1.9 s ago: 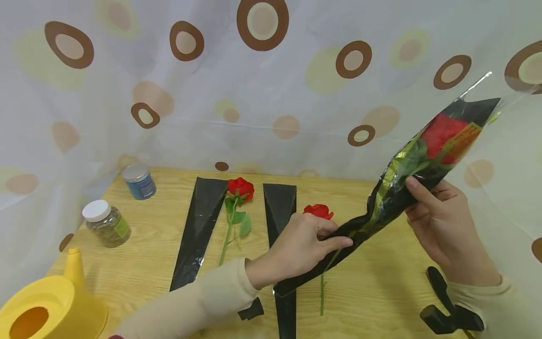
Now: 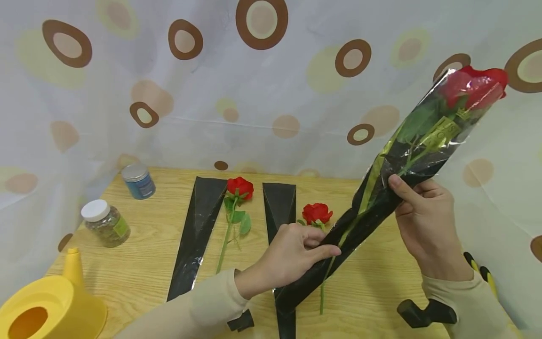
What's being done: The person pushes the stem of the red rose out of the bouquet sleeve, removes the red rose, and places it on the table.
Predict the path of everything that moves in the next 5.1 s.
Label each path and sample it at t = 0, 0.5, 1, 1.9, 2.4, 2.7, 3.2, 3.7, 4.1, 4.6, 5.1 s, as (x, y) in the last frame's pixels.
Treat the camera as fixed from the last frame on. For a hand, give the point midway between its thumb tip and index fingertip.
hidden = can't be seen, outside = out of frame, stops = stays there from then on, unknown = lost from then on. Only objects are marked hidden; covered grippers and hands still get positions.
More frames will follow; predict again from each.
red rose: (411, 158) (413, 148) (421, 154) (423, 153) (387, 153) (387, 147) (422, 138) (412, 134) (421, 147) (406, 152) (382, 136)
black bouquet sleeve with gold print: (385, 190) (385, 187) (386, 191) (386, 185) (354, 187) (354, 188) (380, 191) (369, 199) (368, 206) (359, 214) (341, 217)
left hand: (330, 250) (319, 246) (321, 244) (337, 227) (337, 220) (336, 224) (314, 254) (320, 243) (316, 248) (334, 243) (340, 232)
right hand: (394, 172) (412, 159) (408, 165) (403, 173) (354, 196) (352, 190) (386, 170) (387, 164) (399, 170) (375, 179) (350, 193)

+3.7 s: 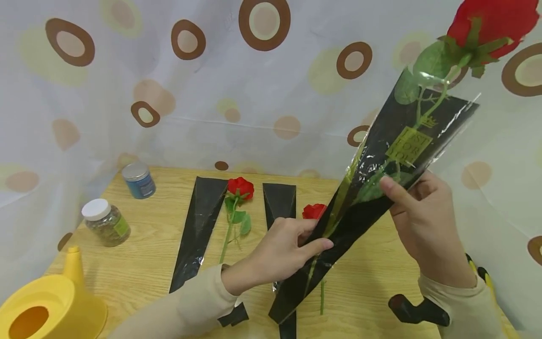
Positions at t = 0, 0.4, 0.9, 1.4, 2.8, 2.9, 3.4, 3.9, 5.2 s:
red rose: (413, 135) (423, 148) (407, 153) (384, 137) (416, 141) (427, 141) (421, 135) (428, 146) (474, 124)
black bouquet sleeve with gold print: (371, 200) (370, 206) (361, 214) (343, 217) (364, 233) (371, 242) (368, 244) (362, 252) (361, 262)
left hand: (321, 243) (318, 248) (336, 243) (341, 232) (331, 254) (332, 264) (333, 266) (334, 265) (349, 250)
right hand: (389, 165) (400, 171) (376, 180) (351, 194) (402, 161) (409, 156) (394, 165) (415, 146) (495, 92)

